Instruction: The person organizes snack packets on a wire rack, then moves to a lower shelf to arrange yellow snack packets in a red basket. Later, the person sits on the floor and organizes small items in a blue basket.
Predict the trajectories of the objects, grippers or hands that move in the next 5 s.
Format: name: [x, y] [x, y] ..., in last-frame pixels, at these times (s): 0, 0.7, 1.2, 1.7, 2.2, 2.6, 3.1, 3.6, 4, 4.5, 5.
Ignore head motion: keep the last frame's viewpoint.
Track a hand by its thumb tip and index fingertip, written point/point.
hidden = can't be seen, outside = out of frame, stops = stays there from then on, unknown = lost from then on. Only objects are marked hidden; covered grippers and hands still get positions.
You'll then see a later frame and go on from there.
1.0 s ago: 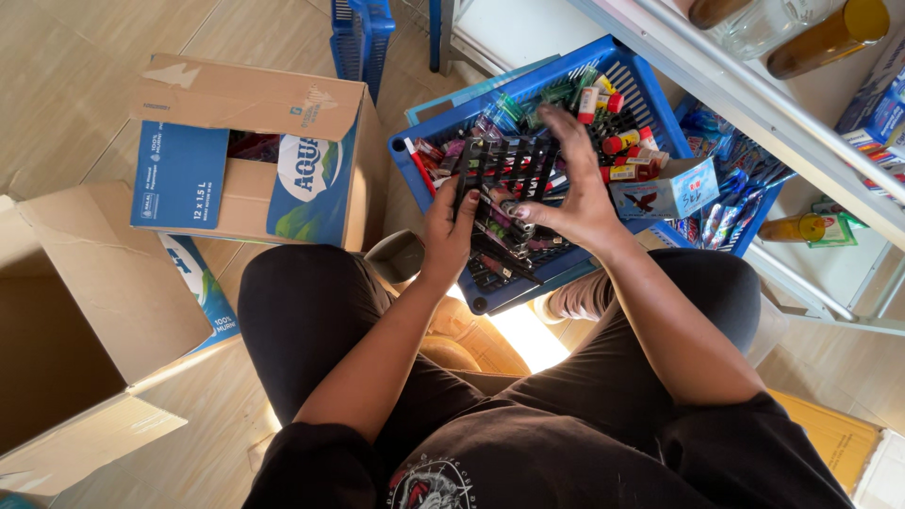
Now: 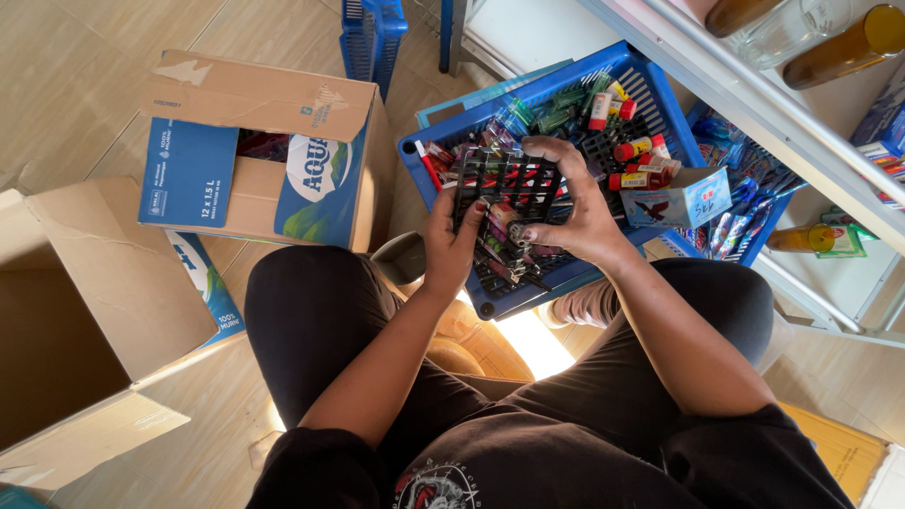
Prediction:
black plastic grid rack: [509, 202] [505, 199] [506, 199] [509, 198] [438, 149] [459, 168] [525, 209] [529, 235] [521, 230] [520, 221] [515, 213]
small pink-purple lighter: hidden hidden hidden hidden hidden [511, 250] [618, 153] [558, 183] [536, 198] [518, 212] [510, 228]
left hand: [481, 205]/[479, 194] [473, 196]/[475, 191] [486, 205]/[477, 182] [471, 186]/[475, 183] [395, 168]/[409, 163] [417, 176]/[424, 161] [477, 195]/[480, 189] [503, 219]/[501, 202] [507, 221]/[498, 200] [502, 218]/[490, 201] [493, 218]/[475, 195]
right hand: [519, 238]/[526, 149] [516, 242]/[508, 206] [517, 254]/[506, 209] [510, 240]/[502, 197] [528, 254]/[522, 235] [514, 256]/[513, 239] [632, 171]/[621, 134] [551, 203]/[583, 157] [537, 212]/[545, 188] [530, 232]/[523, 216] [527, 258]/[520, 225]

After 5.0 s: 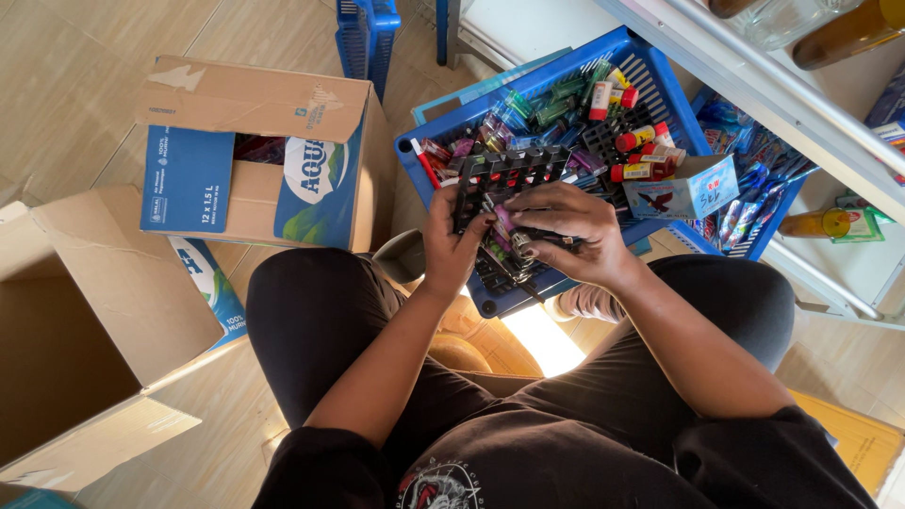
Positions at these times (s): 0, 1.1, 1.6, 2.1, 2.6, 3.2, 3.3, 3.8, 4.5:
black plastic grid rack: [512, 209] [514, 222] [516, 232] [516, 238] [514, 214] [504, 219] [504, 220] [498, 191] [362, 155]
small orange lighter: hidden hidden hidden hidden hidden hidden hidden [488, 104] [472, 126]
left hand: [490, 215]/[471, 191] [493, 201]/[493, 191] [492, 200]/[494, 200] [485, 190]/[498, 199] [437, 182]/[463, 156] [478, 192]/[471, 173] [478, 190]/[473, 176] [437, 167]/[423, 135] [309, 164]/[322, 147]
right hand: [524, 255]/[516, 222] [543, 230]/[512, 219] [540, 231]/[516, 216] [549, 219]/[543, 162] [558, 185]/[543, 179] [534, 200]/[516, 189] [536, 200]/[518, 187] [543, 173]/[528, 155] [539, 246]/[544, 218]

